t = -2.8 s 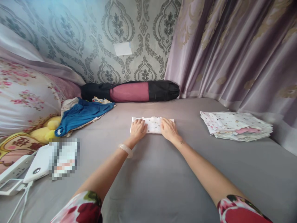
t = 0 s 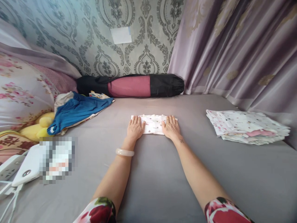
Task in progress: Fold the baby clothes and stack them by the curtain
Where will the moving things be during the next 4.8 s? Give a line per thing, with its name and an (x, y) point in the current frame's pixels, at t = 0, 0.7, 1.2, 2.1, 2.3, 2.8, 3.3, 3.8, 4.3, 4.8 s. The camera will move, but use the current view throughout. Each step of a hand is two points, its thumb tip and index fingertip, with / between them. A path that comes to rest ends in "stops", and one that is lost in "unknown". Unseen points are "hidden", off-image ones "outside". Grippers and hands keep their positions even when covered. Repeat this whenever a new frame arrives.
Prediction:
left hand: (144, 122)/(140, 117) (152, 125)/(150, 119) (150, 123)/(150, 118) (126, 117)/(129, 116) (124, 117)/(126, 116) (122, 116)/(125, 115) (136, 115)/(138, 112) (150, 124)/(150, 119) (150, 123)/(150, 117) (152, 125)/(152, 119)
right hand: (163, 122)/(168, 117) (156, 124)/(159, 117) (155, 122)/(157, 116) (141, 123)/(143, 115) (141, 123)/(144, 116) (131, 124)/(134, 116) (144, 121)/(145, 114) (152, 124)/(151, 117) (155, 122)/(156, 116) (156, 123)/(156, 116)

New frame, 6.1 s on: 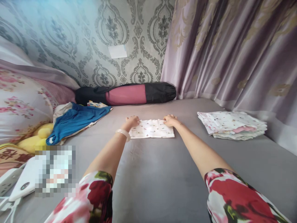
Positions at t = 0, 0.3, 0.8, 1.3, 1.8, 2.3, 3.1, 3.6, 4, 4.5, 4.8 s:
white patterned baby garment: (151, 129) (151, 129) (153, 122) (152, 132) (152, 137) stops
left hand: (138, 124)/(139, 122) (137, 124)/(139, 122) (135, 116)/(136, 116) (132, 132)/(137, 131) (131, 146)/(137, 143) (150, 143)/(150, 134) (151, 133)/(151, 127) (150, 133)/(149, 127) (148, 134)/(145, 128) stops
right hand: (164, 122)/(163, 122) (165, 123)/(163, 122) (168, 116)/(165, 115) (171, 131)/(167, 131) (176, 143)/(163, 143) (162, 149)/(152, 142) (153, 134)/(151, 127) (155, 133)/(153, 126) (154, 134)/(153, 127) (156, 134)/(156, 127) (156, 134)/(156, 128)

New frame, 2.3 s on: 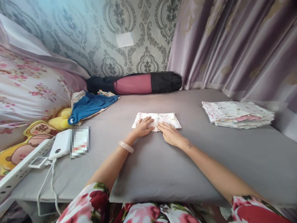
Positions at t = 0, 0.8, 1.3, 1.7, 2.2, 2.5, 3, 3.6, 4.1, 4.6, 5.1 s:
left hand: (154, 128)/(154, 120) (155, 120)/(156, 115) (154, 119)/(153, 115) (153, 120)/(150, 115) (151, 119)/(149, 114) (152, 120)/(149, 115) (148, 119)/(145, 114) (143, 118)/(140, 114) (151, 117)/(148, 112) (154, 120)/(151, 115) (155, 121)/(156, 116)
right hand: (165, 133)/(156, 127) (157, 120)/(156, 115) (159, 120)/(158, 114) (158, 120)/(158, 115) (160, 120)/(160, 115) (160, 120)/(160, 115) (166, 119)/(168, 114) (169, 117)/(173, 113) (162, 118)/(164, 113) (160, 119)/(162, 115) (157, 121)/(157, 115)

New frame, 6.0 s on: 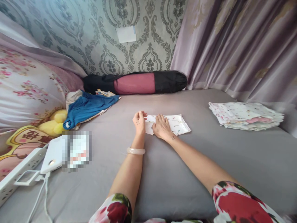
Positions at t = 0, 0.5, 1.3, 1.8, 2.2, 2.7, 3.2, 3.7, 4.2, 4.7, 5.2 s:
left hand: (141, 110)/(144, 112) (133, 110)/(137, 112) (130, 111)/(134, 112) (148, 111)/(148, 110) (153, 118)/(154, 113) (162, 122)/(163, 119) (161, 122)/(161, 116) (161, 122)/(162, 117) (163, 123)/(161, 118) stops
right hand: (155, 123)/(157, 116) (148, 122)/(151, 116) (142, 122)/(143, 115) (152, 121)/(152, 115) (156, 122)/(154, 117) (165, 123)/(164, 116) (164, 123)/(162, 116) (164, 122)/(163, 116) (167, 122)/(165, 116) (168, 122)/(167, 116) (170, 121)/(170, 117)

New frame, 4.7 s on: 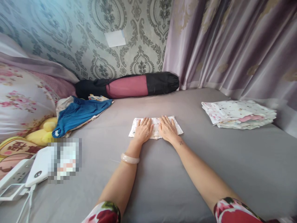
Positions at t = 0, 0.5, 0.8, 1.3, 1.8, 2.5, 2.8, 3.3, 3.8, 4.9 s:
white patterned baby garment: (155, 127) (155, 127) (155, 127) (155, 127) (155, 127) (155, 128) (155, 128) (156, 128) (169, 122) (256, 99)
left hand: (153, 125)/(151, 119) (153, 126)/(151, 120) (148, 123)/(146, 119) (146, 123)/(145, 119) (143, 123)/(139, 118) (134, 125)/(132, 126) (136, 125)/(132, 127) (138, 126)/(133, 127) (154, 115)/(149, 116) (227, 98)/(222, 100)
right hand: (160, 124)/(159, 118) (162, 124)/(162, 118) (165, 122)/(165, 117) (166, 122)/(168, 117) (166, 122)/(170, 117) (176, 122)/(177, 125) (174, 123)/(176, 125) (171, 124)/(175, 125) (185, 119)/(187, 119) (275, 88)/(270, 92)

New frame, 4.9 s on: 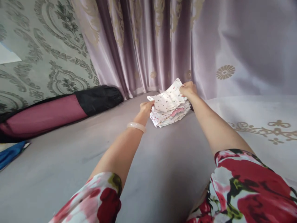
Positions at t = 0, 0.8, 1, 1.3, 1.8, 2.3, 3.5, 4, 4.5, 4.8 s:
white patterned baby garment: (167, 99) (166, 105) stops
blue baby garment: (9, 154) (9, 154) (9, 154) (9, 154) (9, 154) (9, 154) (9, 154) (9, 154) outside outside
left hand: (155, 101)/(152, 104) (147, 116)/(145, 121) (123, 128)/(124, 129) (84, 151)/(81, 146) (78, 153)/(73, 150) (79, 152)/(75, 149) outside unknown

